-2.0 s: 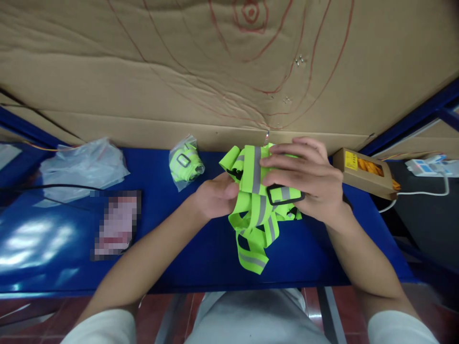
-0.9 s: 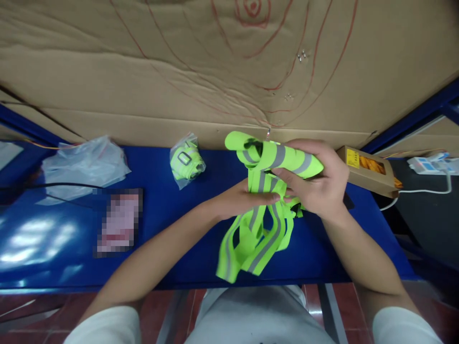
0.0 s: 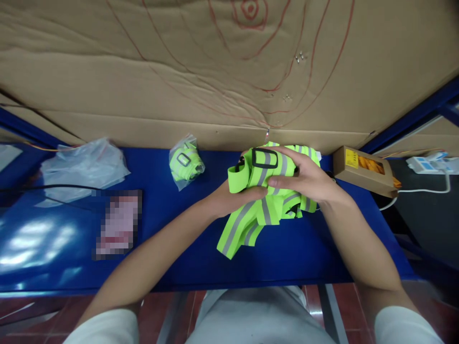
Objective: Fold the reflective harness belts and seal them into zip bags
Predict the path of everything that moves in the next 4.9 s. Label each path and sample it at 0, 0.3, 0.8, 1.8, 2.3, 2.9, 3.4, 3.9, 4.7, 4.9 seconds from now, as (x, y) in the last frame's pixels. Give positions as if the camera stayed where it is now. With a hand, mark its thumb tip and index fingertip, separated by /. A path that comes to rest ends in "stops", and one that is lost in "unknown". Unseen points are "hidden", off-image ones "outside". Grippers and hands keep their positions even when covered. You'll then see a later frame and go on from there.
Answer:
neon yellow reflective harness belt: (258, 179) (259, 175) (243, 181) (251, 165) (230, 161) (247, 166) (274, 186) (304, 195) (290, 195) (294, 195)
clear zip bag: hidden hidden hidden hidden hidden hidden hidden (71, 165) (223, 219) (227, 220)
left hand: (271, 190)/(271, 172) (280, 194)/(281, 183) (263, 166)/(266, 158) (258, 176)/(262, 155) (245, 153)/(252, 154) (269, 188)/(263, 138) (210, 168)/(225, 140) (117, 158)/(114, 160) (270, 262)/(273, 217) (248, 264)/(273, 210)
right hand: (266, 183)/(260, 150) (266, 178)/(261, 157) (273, 174)/(244, 166) (264, 177)/(264, 152) (244, 192)/(231, 160) (258, 178)/(252, 147) (277, 198)/(280, 173) (302, 200)/(307, 179) (290, 195)/(294, 179) (293, 197)/(298, 180)

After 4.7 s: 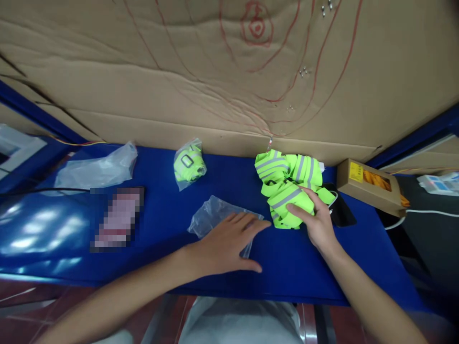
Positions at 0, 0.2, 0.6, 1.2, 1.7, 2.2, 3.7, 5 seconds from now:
neon yellow reflective harness belt: (288, 204) (292, 204) (286, 212) (267, 226) (261, 225) (261, 218) (224, 249) (237, 234)
clear zip bag: (219, 222) (222, 224) (225, 212) (221, 218) (221, 218) (227, 216) (226, 247) (238, 229)
left hand: (262, 271)/(270, 225) (239, 271)/(269, 217) (256, 235)/(254, 188) (262, 247)/(269, 208) (261, 245)/(270, 208) (256, 234)/(271, 199) (261, 236)/(265, 202) (242, 196)/(247, 202)
right hand: (288, 204)/(294, 188) (291, 206)/(297, 189) (284, 218)/(288, 198) (260, 232)/(263, 209) (263, 237)/(255, 212) (259, 223)/(266, 209) (256, 247)/(245, 219) (267, 217)/(269, 220)

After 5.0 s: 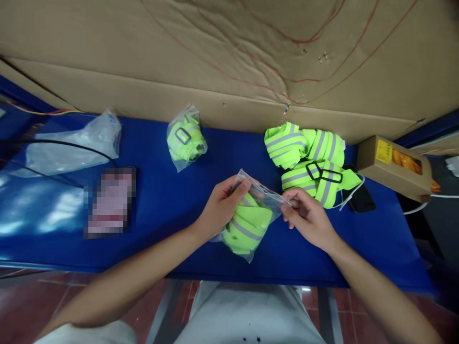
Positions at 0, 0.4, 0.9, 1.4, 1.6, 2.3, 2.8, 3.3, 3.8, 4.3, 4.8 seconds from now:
neon yellow reflective harness belt: (247, 225) (248, 231) (252, 239) (253, 233) (254, 236) (255, 252) (256, 256) (260, 251) (257, 209) (245, 153) (221, 142)
clear zip bag: (248, 218) (249, 223) (252, 232) (253, 227) (254, 228) (255, 247) (256, 250) (260, 250) (257, 207) (244, 151) (221, 142)
left hand: (253, 181)/(258, 187) (259, 188)/(264, 196) (265, 198)/(269, 202) (254, 185)/(261, 180) (257, 189)/(266, 186) (269, 207)/(278, 198) (276, 231)/(280, 198) (274, 212)/(273, 204) (261, 199)/(257, 174) (259, 193)/(267, 174) (247, 182)/(252, 170)
right hand: (282, 206)/(283, 208) (280, 209)/(285, 215) (278, 213)/(283, 221) (279, 207)/(281, 210) (280, 210)/(281, 212) (274, 217)/(280, 222) (273, 216)/(273, 217) (275, 211)/(273, 211) (301, 196)/(295, 184) (282, 206)/(277, 198) (294, 158)/(300, 145)

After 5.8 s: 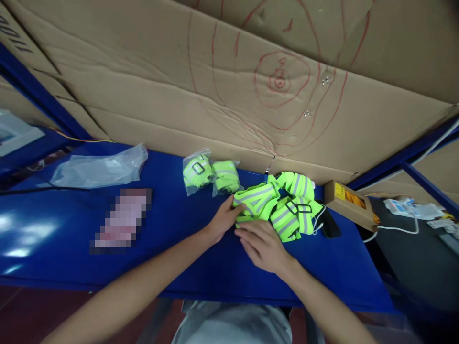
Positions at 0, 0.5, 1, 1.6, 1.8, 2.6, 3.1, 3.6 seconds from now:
neon yellow reflective harness belt: (256, 202) (253, 212) (247, 223) (248, 246) (249, 251) (247, 253) (244, 260) (249, 260)
left hand: (251, 204)/(248, 199) (247, 208)/(244, 206) (247, 200)/(254, 193) (244, 224)/(259, 202) (245, 221)/(253, 214) (256, 215)/(254, 202) (248, 197)/(245, 197) (248, 199)/(247, 190)
right hand: (246, 238)/(236, 228) (266, 210)/(280, 187) (230, 270)/(224, 265) (264, 230)/(263, 213) (253, 226)/(256, 206) (264, 241)/(249, 243) (261, 219)/(257, 201) (273, 215)/(264, 204)

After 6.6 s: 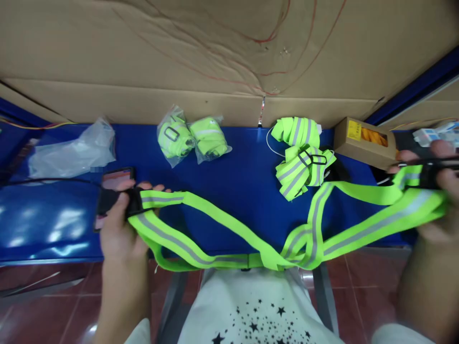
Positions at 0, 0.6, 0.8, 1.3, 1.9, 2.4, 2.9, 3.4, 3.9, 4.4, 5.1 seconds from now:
neon yellow reflective harness belt: (269, 250) (259, 241) (254, 239) (258, 224) (258, 213) (258, 209) (258, 208) (258, 213) (255, 218) stops
left hand: (133, 191)/(136, 188) (249, 181)/(249, 164) (253, 190)/(251, 161) (260, 192)/(258, 152) (258, 185)/(247, 143) (260, 182)/(262, 178) (263, 185)/(262, 181) (264, 186)/(265, 183) (217, 174)/(213, 155) (135, 193)/(114, 177) (234, 200)/(221, 163)

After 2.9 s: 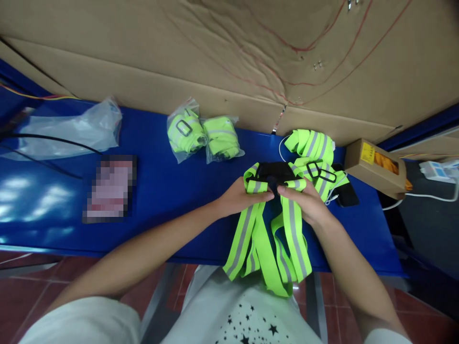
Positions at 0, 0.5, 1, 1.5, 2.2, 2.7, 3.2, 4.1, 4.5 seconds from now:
neon yellow reflective harness belt: (268, 222) (266, 226) (263, 232) (262, 236) (264, 234) (266, 235) (264, 235) (259, 233) (258, 240)
left hand: (276, 197)/(273, 193) (276, 198)/(275, 195) (230, 180)/(226, 158) (135, 187)/(114, 166) (245, 210)/(234, 168) (272, 214)/(267, 206) (275, 219)/(275, 201) (271, 206)/(269, 192) (274, 215)/(270, 200)
right hand: (273, 190)/(272, 176) (285, 184)/(281, 184) (278, 175)/(271, 176) (275, 178)/(267, 178) (277, 187)/(269, 185) (269, 196)/(269, 189) (259, 208)/(258, 173) (264, 198)/(264, 169) (263, 199)/(261, 185)

